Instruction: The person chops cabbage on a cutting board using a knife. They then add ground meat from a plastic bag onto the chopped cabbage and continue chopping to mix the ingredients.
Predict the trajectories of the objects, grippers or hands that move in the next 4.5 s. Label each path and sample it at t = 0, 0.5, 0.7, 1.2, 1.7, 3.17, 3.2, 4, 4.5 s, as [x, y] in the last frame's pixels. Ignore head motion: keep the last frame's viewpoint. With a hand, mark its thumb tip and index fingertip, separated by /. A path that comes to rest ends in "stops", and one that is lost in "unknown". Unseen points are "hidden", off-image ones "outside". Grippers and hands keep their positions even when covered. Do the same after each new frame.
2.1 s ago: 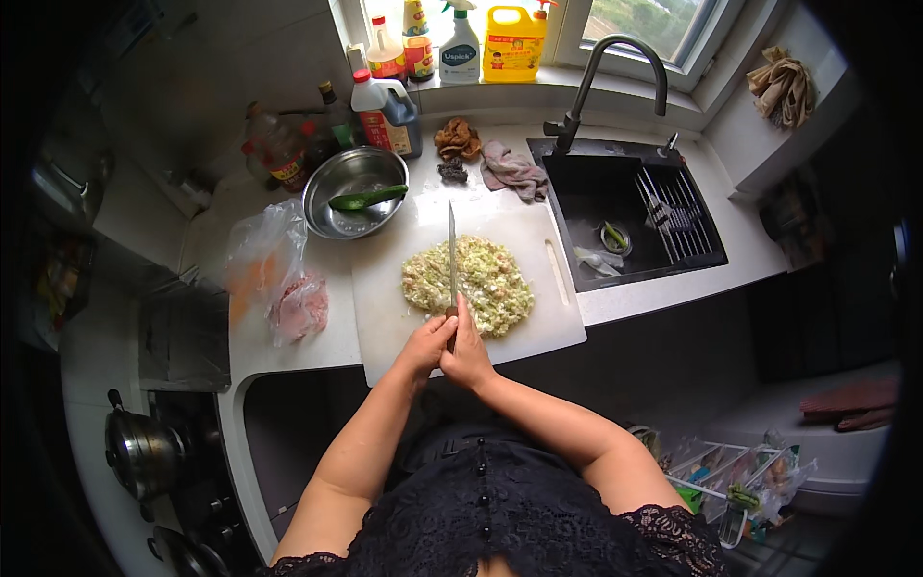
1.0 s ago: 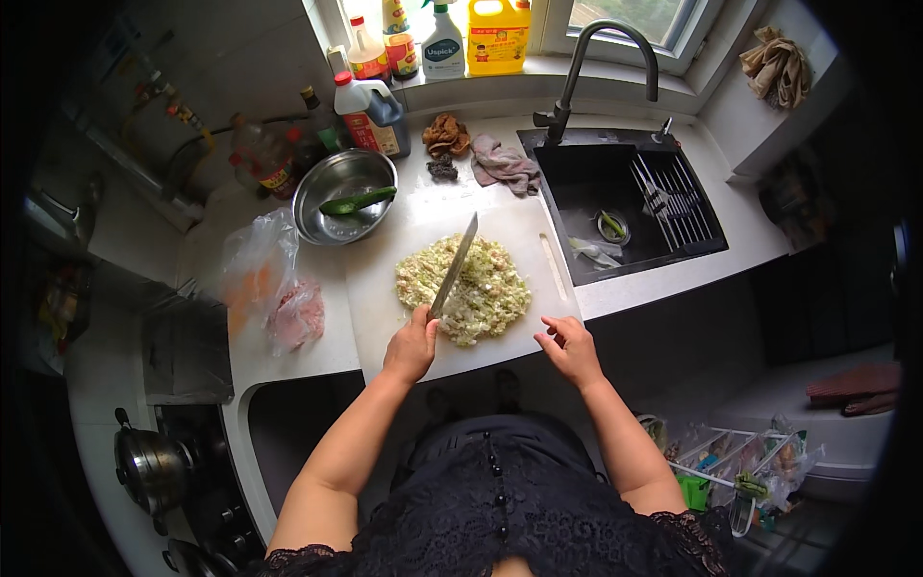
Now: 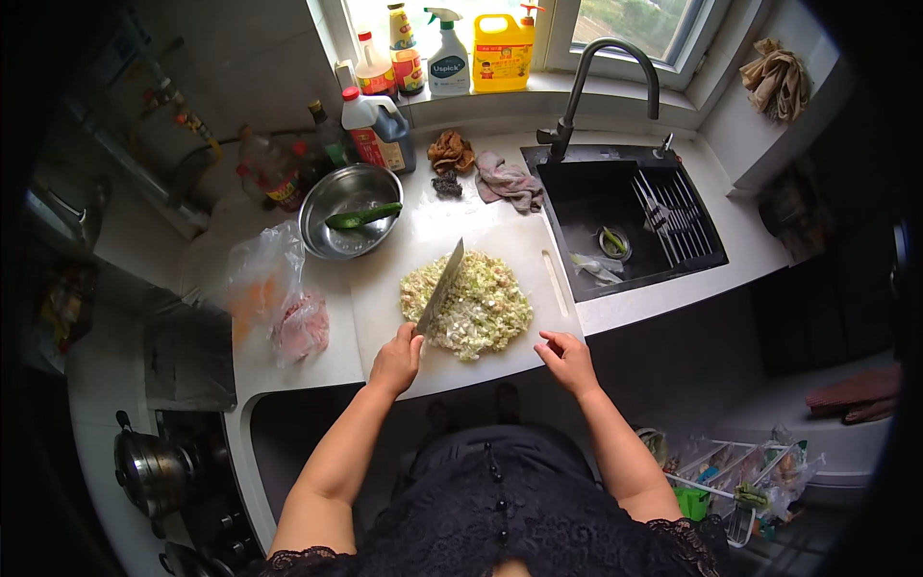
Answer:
kitchen knife with steel blade: [441, 288] [432, 289] [440, 275] [459, 283] [461, 293] [479, 293] [478, 290] [438, 293] [424, 280]
left hand: [419, 339]/[411, 328] [414, 336]/[406, 326] [422, 332]/[415, 322] [436, 333]/[428, 324] [440, 340]/[432, 329] [453, 339]/[445, 327] [452, 338]/[445, 326] [419, 339]/[412, 329] [406, 335]/[399, 325]

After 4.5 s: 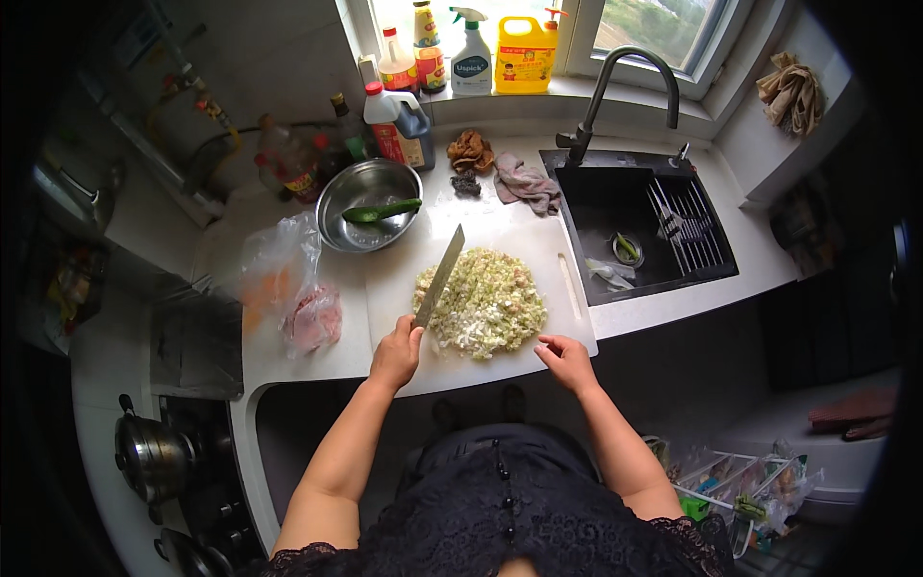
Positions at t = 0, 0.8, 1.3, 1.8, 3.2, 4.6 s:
kitchen knife with steel blade: [440, 277] [440, 277] [441, 282] [450, 302] [488, 286] [491, 279]
left hand: [420, 331]/[412, 321] [420, 329]/[413, 320] [421, 332]/[415, 322] [429, 355]/[423, 344] [463, 337]/[457, 327] [464, 337]/[459, 320]
right hand: [537, 349]/[539, 339] [538, 352]/[541, 343] [537, 354]/[540, 344] [535, 358]/[539, 348] [535, 358]/[540, 348] [525, 362]/[527, 354]

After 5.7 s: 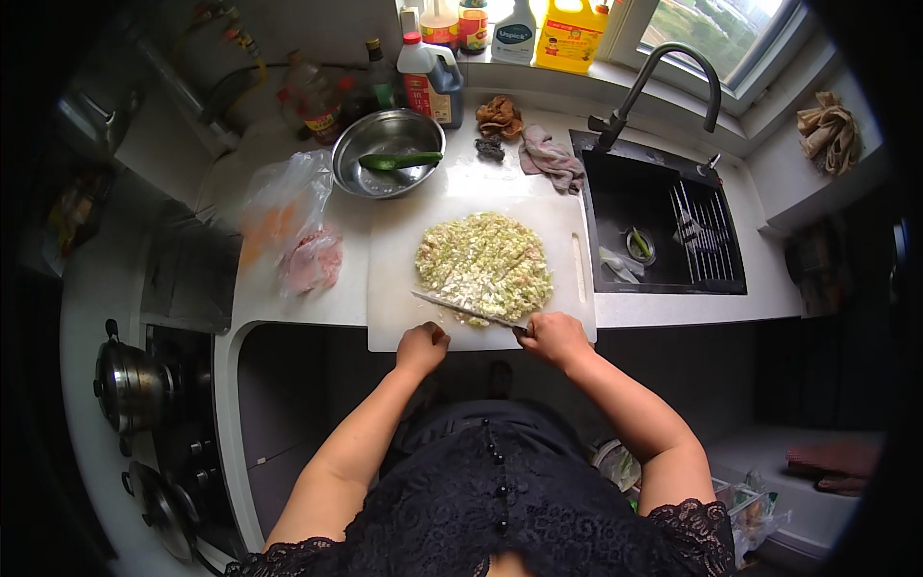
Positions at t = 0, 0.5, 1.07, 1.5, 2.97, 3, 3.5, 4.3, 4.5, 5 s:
kitchen knife with steel blade: [469, 310] [467, 289] [477, 244] [472, 243] [492, 234] [491, 232] [485, 218] [495, 230] [499, 237] [462, 242]
left hand: [446, 337]/[439, 335] [425, 309]/[430, 312] [440, 306]/[439, 304] [448, 319]/[444, 309] [447, 318]/[439, 310] [447, 318]/[439, 310] [448, 318]/[441, 312] stops
right hand: [521, 337]/[533, 334] [515, 314]/[527, 310] [525, 275]/[536, 270] [511, 269]/[520, 265] [525, 267]/[533, 266] [525, 265]/[533, 263] [520, 262]/[529, 260] [529, 264]/[537, 262] [531, 267]/[538, 265] [504, 274]/[513, 271]

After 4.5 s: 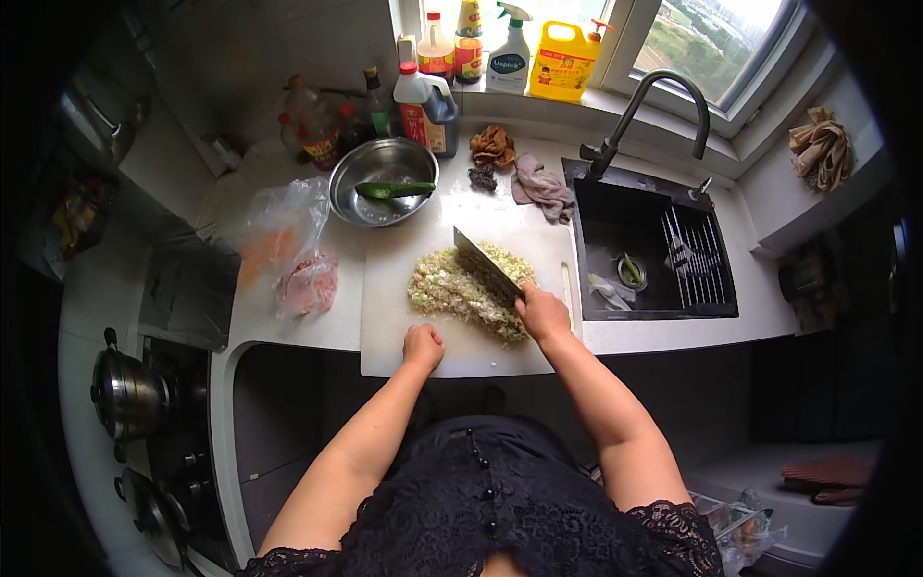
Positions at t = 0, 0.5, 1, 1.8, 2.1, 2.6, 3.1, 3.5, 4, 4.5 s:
kitchen knife with steel blade: [489, 267] [452, 272] [457, 275] [471, 259] [475, 262] [464, 272] [462, 260] [469, 268] [454, 266] [459, 274]
right hand: [519, 297]/[526, 294] [492, 303]/[501, 301] [493, 308]/[500, 305] [508, 299]/[517, 296] [510, 299]/[518, 296] [499, 305]/[506, 302] [497, 300]/[507, 297] [501, 303]/[511, 301] [491, 303]/[500, 301] [493, 308]/[503, 306]

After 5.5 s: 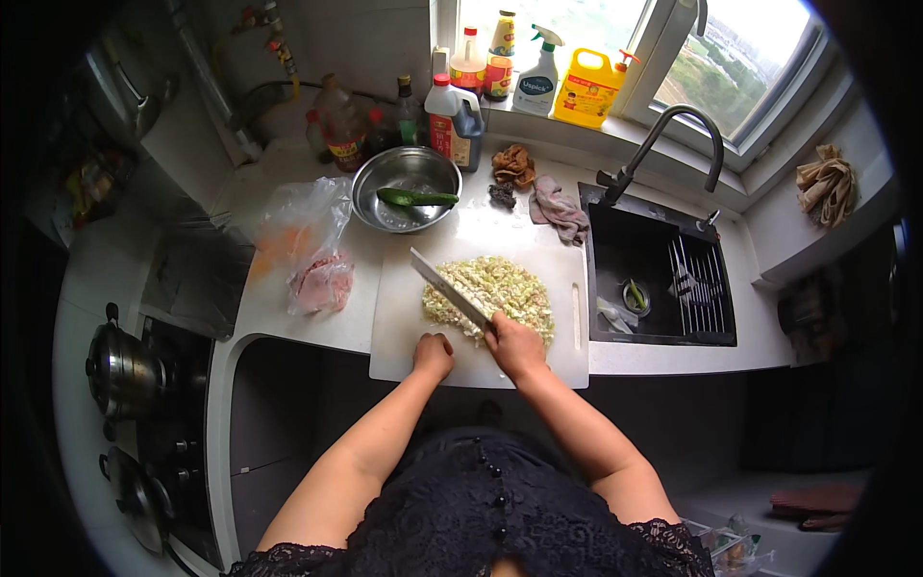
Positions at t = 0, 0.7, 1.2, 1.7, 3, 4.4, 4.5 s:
kitchen knife with steel blade: [451, 290] [473, 273] [495, 284] [511, 378] [482, 273] [484, 276] [481, 285]
left hand: [447, 355]/[445, 353] [447, 354]/[445, 353] [457, 357]/[449, 353] [456, 381]/[448, 379] [466, 348]/[463, 347] [455, 317]/[452, 311] [454, 319]/[451, 310]
right hand: [488, 328]/[499, 329] [510, 317]/[519, 316] [535, 323]/[543, 321] [563, 376]/[570, 372] [504, 321]/[515, 319] [537, 373]/[571, 348] [536, 373]/[570, 348]

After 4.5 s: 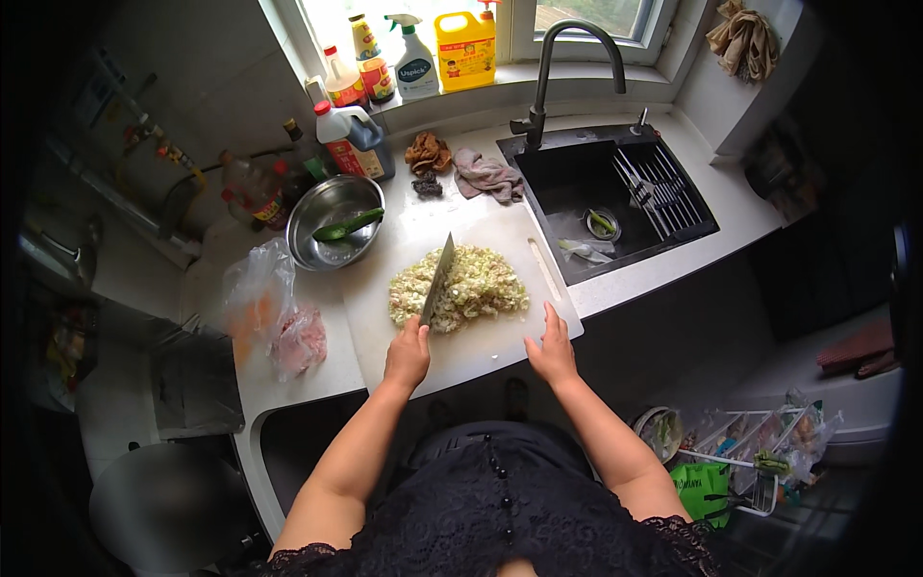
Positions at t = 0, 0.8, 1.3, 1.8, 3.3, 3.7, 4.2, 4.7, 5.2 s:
kitchen knife with steel blade: [437, 281] [418, 272] [437, 275] [453, 288] [434, 291] [447, 282] [436, 286] [420, 290] [408, 280]
left hand: [424, 323]/[420, 317] [409, 326]/[406, 317] [421, 326]/[419, 315] [433, 334]/[429, 321] [417, 338]/[415, 329] [429, 337]/[426, 327] [419, 335]/[417, 324] [403, 335]/[402, 326] [398, 333]/[397, 325]
right hand: [527, 341]/[550, 303] [536, 342]/[552, 318] [534, 348]/[546, 332] stops

